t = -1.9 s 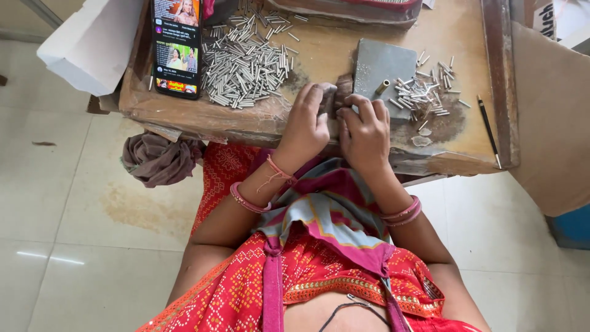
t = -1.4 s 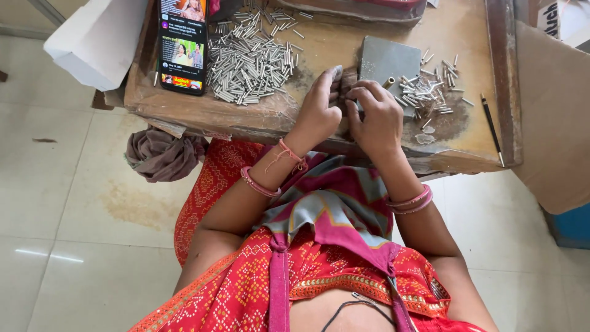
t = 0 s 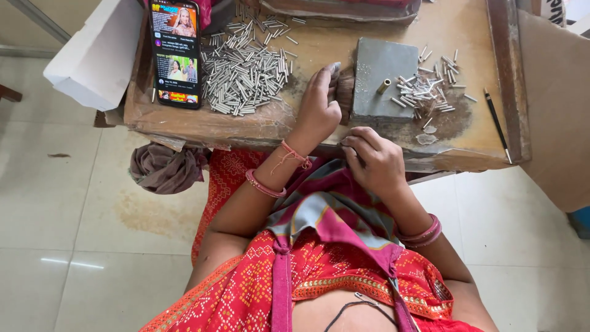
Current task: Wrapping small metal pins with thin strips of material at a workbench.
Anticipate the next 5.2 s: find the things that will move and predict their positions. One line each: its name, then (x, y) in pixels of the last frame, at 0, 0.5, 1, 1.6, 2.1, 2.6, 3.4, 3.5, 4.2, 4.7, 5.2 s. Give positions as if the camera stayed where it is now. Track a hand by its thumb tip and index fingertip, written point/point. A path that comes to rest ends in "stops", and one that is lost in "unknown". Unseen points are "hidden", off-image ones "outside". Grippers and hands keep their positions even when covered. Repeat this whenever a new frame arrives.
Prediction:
small metal pin: hidden hidden hidden hidden (371, 130) (373, 141) (377, 143) (378, 144) (377, 144) (378, 145) (382, 147)
left hand: (330, 99)/(335, 64) (360, 140)/(371, 123) (365, 133)/(363, 131) (267, 104)/(274, 94) (357, 132)/(364, 126) (366, 145)/(373, 133) (372, 146)/(364, 140) (371, 147)/(364, 141) (370, 142)/(365, 141) (374, 144)/(368, 144) (376, 148)/(370, 149)
right hand: (348, 148)/(347, 142) (374, 136)/(371, 133) (366, 145)/(377, 128) (366, 143)/(366, 140) (383, 132)/(378, 130) (381, 143)/(375, 141) (395, 146)/(393, 140) (393, 146)/(393, 141) (387, 147)/(389, 138) (386, 149)/(391, 142) (389, 151)/(396, 145)

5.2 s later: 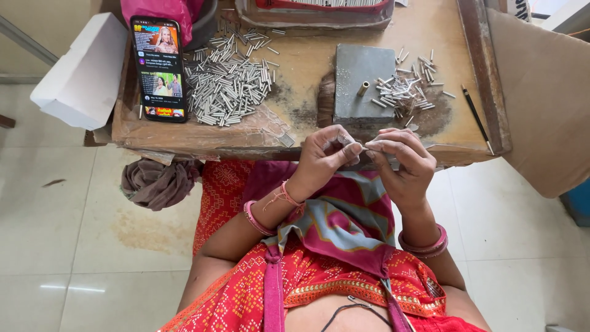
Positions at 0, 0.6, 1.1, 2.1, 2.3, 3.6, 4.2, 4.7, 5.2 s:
small metal pin: (363, 147) (369, 152) (370, 150) (422, 88) hidden hidden hidden hidden hidden
left hand: (358, 148)/(352, 150) (367, 154)/(360, 149) (368, 152)/(357, 150) (330, 73)/(323, 59) (334, 83)/(327, 73) (318, 105)/(318, 91) (323, 104)/(321, 99) (311, 106)/(315, 82) (343, 147)/(342, 142)
right hand: (369, 150)/(375, 144) (373, 154)/(379, 150) (379, 153)/(380, 147) (422, 90)/(431, 85) (430, 90)/(442, 83) (327, 101)/(329, 93) (336, 143)/(336, 137) (335, 148)/(335, 142) (359, 143)/(352, 142)

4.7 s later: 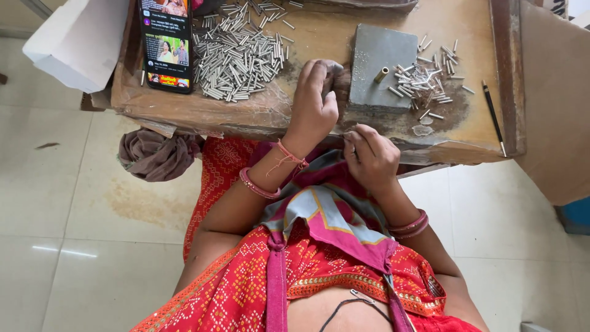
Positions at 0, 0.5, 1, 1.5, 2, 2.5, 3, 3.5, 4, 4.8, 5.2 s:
small metal pin: hidden hidden hidden hidden hidden (383, 124) (381, 135) (378, 134) (379, 141) (384, 148) (389, 152)
thin strip of material: hidden (370, 138) (364, 129) (364, 126) (365, 125) (386, 123) (385, 129) (385, 137) hidden hidden hidden
left hand: (328, 93)/(335, 66) (362, 141)/(362, 135) (362, 130)/(361, 135) (286, 38)/(292, 16) (296, 64)/(307, 64) (377, 128)/(380, 118) (377, 143)/(387, 131) (372, 138)/(370, 132) (373, 145)/(368, 139) (377, 146)/(373, 145) (386, 151)/(379, 150)
right hand: (349, 139)/(350, 134) (376, 137)/(369, 135) (369, 138)/(374, 132) (370, 127)/(372, 124) (371, 125)/(373, 122) (393, 125)/(387, 121) (392, 135)/(387, 131) (399, 144)/(398, 140) (393, 145)/(394, 140) (395, 149)/(396, 140) (397, 152)/(402, 147)

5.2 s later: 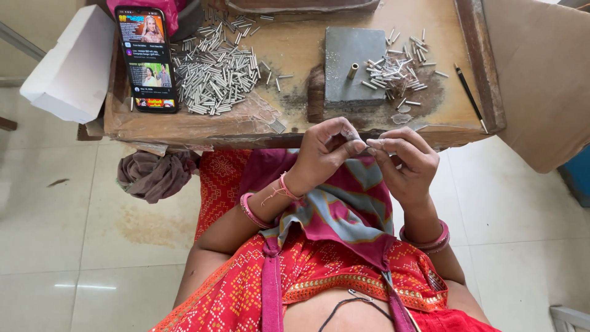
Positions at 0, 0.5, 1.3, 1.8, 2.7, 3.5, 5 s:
left hand: (362, 145)/(355, 146) (366, 149)/(359, 146) (368, 154)/(363, 151) (368, 155)/(358, 153) (346, 133)/(336, 125) (299, 79)/(303, 67) (303, 99)/(298, 65)
right hand: (372, 145)/(375, 139) (375, 146)/(381, 141) (376, 153)/(383, 150) (377, 156)/(381, 151) (356, 129)/(357, 127) (335, 97)/(333, 92) (327, 139)/(326, 131)

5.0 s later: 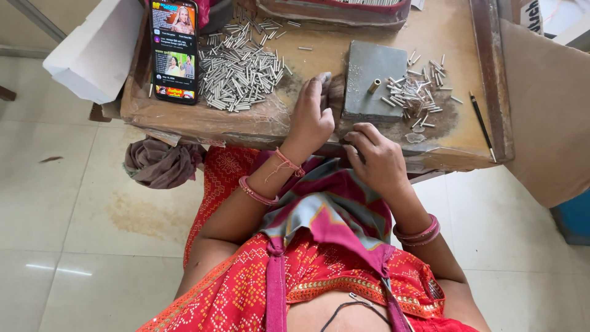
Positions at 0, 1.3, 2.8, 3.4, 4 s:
small metal pin: hidden hidden (365, 131) (373, 145) (379, 149)
left hand: (325, 107)/(326, 74) (357, 144)/(358, 145) (358, 134)/(360, 124) (367, 158)/(377, 151) (374, 153)/(367, 147)
right hand: (347, 148)/(346, 140) (362, 152)/(366, 142) (377, 131)/(371, 132) (388, 156)/(389, 150) (394, 151)/(393, 146)

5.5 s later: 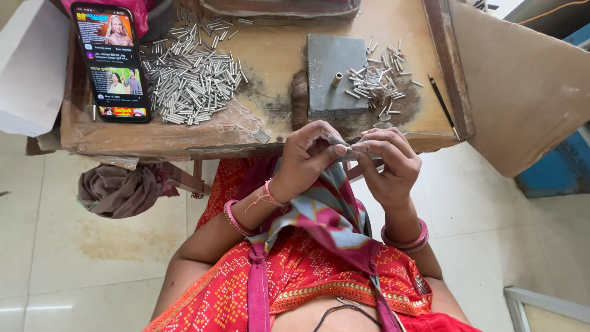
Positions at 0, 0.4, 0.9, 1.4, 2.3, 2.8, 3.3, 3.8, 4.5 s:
small metal pin: (349, 148) (344, 144) (329, 123) (355, 87) hidden hidden hidden hidden hidden
thin strip of material: hidden hidden hidden hidden hidden hidden (332, 108) (324, 119) (330, 120)
left hand: (343, 148)/(338, 144) (341, 146)/(333, 147) (325, 122)/(321, 131) (301, 79)/(296, 69) (291, 81)/(288, 72) (297, 87)/(296, 73) (324, 108)/(319, 108) (268, 93)/(280, 74) (269, 127)/(281, 108)
right hand: (355, 151)/(360, 144) (346, 144)/(352, 143) (335, 127)/(338, 121) (360, 89)/(363, 82) (303, 84)/(302, 77) (325, 76)/(325, 75) (327, 122)/(327, 109) (333, 119)/(333, 117) (336, 120)/(338, 119)

